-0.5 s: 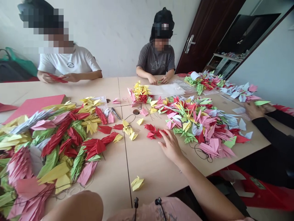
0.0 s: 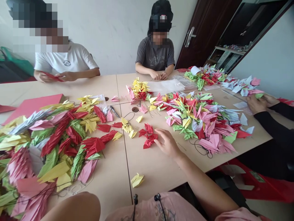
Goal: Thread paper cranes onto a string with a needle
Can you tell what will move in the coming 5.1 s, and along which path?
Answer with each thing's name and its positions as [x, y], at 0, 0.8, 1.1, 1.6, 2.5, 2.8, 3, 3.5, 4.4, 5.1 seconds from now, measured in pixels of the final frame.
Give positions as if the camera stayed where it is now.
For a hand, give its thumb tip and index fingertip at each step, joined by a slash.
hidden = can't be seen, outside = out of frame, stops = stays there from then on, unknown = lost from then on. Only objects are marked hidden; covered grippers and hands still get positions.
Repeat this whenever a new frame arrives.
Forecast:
string of red paper cranes: [148, 136] [148, 143] [147, 149] [146, 148] [144, 143] [143, 141] [143, 142] [146, 141] [146, 139] [150, 134]
right hand: [155, 139]/[153, 131] [154, 153]/[149, 146] [155, 140]/[154, 138] [148, 138]/[145, 135] [146, 129]/[145, 130] [150, 127]/[149, 125] [148, 130]/[148, 126] [150, 127]/[152, 124] stops

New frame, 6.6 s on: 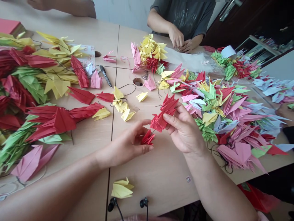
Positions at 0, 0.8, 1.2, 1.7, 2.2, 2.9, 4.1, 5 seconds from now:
string of red paper cranes: [159, 122] [171, 112] [162, 117] [142, 138] [144, 142] [138, 140] [146, 152] [138, 143]
left hand: [154, 146]/[155, 124] [145, 129]/[149, 116] [149, 137]/[148, 120] [143, 124]/[147, 129] [146, 126]/[143, 127] [144, 124]/[141, 128] [159, 149]/[150, 108] [131, 142]/[136, 132]
right hand: [163, 113]/[169, 103] [178, 105]/[188, 93] [166, 111]/[178, 96] [143, 140]/[143, 121] [158, 120]/[154, 108] [147, 126]/[145, 116] [170, 119]/[161, 124] [158, 143]/[154, 126]

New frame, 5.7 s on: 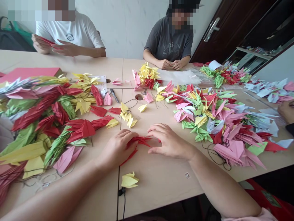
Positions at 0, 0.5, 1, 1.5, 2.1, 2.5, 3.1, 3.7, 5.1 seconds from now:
string of red paper cranes: [139, 142] [141, 140] [142, 136] [144, 137] [144, 139] [143, 137] stops
left hand: [135, 141]/[139, 138] [135, 140]/[139, 133] [139, 146]/[140, 128] [132, 139]/[138, 133] [134, 138]/[136, 139] [135, 136]/[135, 137] [137, 135]/[136, 137] [139, 147]/[143, 133] [123, 144]/[137, 128]
right hand: [148, 152]/[146, 138] [150, 143]/[148, 134] [155, 133]/[156, 137] [158, 132]/[161, 138] [156, 134]/[158, 140] [151, 145]/[148, 129] [151, 139]/[145, 133] [152, 130]/[149, 131] [161, 135]/[157, 127]

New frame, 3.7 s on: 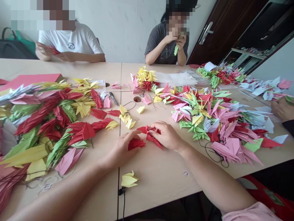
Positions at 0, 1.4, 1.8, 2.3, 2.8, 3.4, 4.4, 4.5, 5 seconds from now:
string of red paper cranes: [143, 136] [142, 137] [142, 139] [140, 137] [140, 139] [143, 137] [144, 143] [142, 142] [138, 138]
left hand: [139, 147]/[142, 133] [123, 145]/[135, 129] [133, 139]/[135, 126] [132, 141]/[137, 126] [138, 145]/[140, 127] [131, 142]/[138, 129] [119, 139]/[130, 135] [117, 138]/[128, 135] [127, 140]/[140, 133]
right hand: [150, 130]/[147, 131] [159, 135]/[155, 127] [150, 145]/[147, 133] [151, 133]/[148, 137] [143, 140]/[143, 144] [152, 130]/[152, 135] [162, 144]/[156, 135] [160, 139]/[159, 137] [159, 133]/[155, 133]

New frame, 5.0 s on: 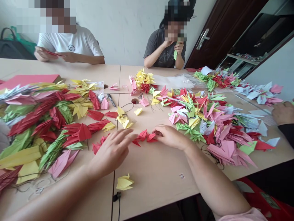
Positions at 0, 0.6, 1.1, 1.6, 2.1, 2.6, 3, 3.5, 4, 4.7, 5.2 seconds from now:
string of red paper cranes: [135, 140] [128, 139] [130, 139] [130, 140] [127, 140] [132, 141] [130, 143] [135, 143] [134, 140] stops
left hand: [123, 142]/[136, 135] [133, 146]/[138, 145] [134, 148]/[140, 146] [129, 148]/[139, 145] [130, 146]/[140, 144] [127, 143]/[130, 140] [125, 149]/[127, 137] [130, 147]/[131, 142] [123, 147]/[125, 140] [127, 147]/[128, 139] [120, 145]/[125, 137]
right hand: [156, 135]/[152, 135] [154, 138]/[153, 141] [144, 139]/[141, 141] [143, 141]/[139, 140] [142, 143]/[139, 141] [141, 145]/[139, 133] [147, 138]/[144, 142] [135, 147]/[134, 144] [145, 138]/[143, 139] [140, 139]/[138, 144] [145, 135]/[141, 130]

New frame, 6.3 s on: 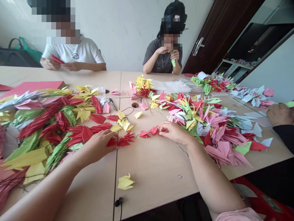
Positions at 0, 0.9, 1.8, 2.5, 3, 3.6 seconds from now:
string of red paper cranes: [133, 136] [131, 140] [133, 140] [139, 143] [136, 140] [136, 142]
left hand: [117, 144]/[118, 138] [121, 148]/[124, 141] [125, 154]/[128, 143] [141, 156]/[139, 141] [123, 121]/[120, 112] [102, 99]/[99, 99]
right hand: [159, 132]/[159, 135] [136, 152]/[132, 134] [128, 166]/[126, 152] [137, 146]/[137, 138] [142, 139]/[140, 132] [144, 139]/[141, 134]

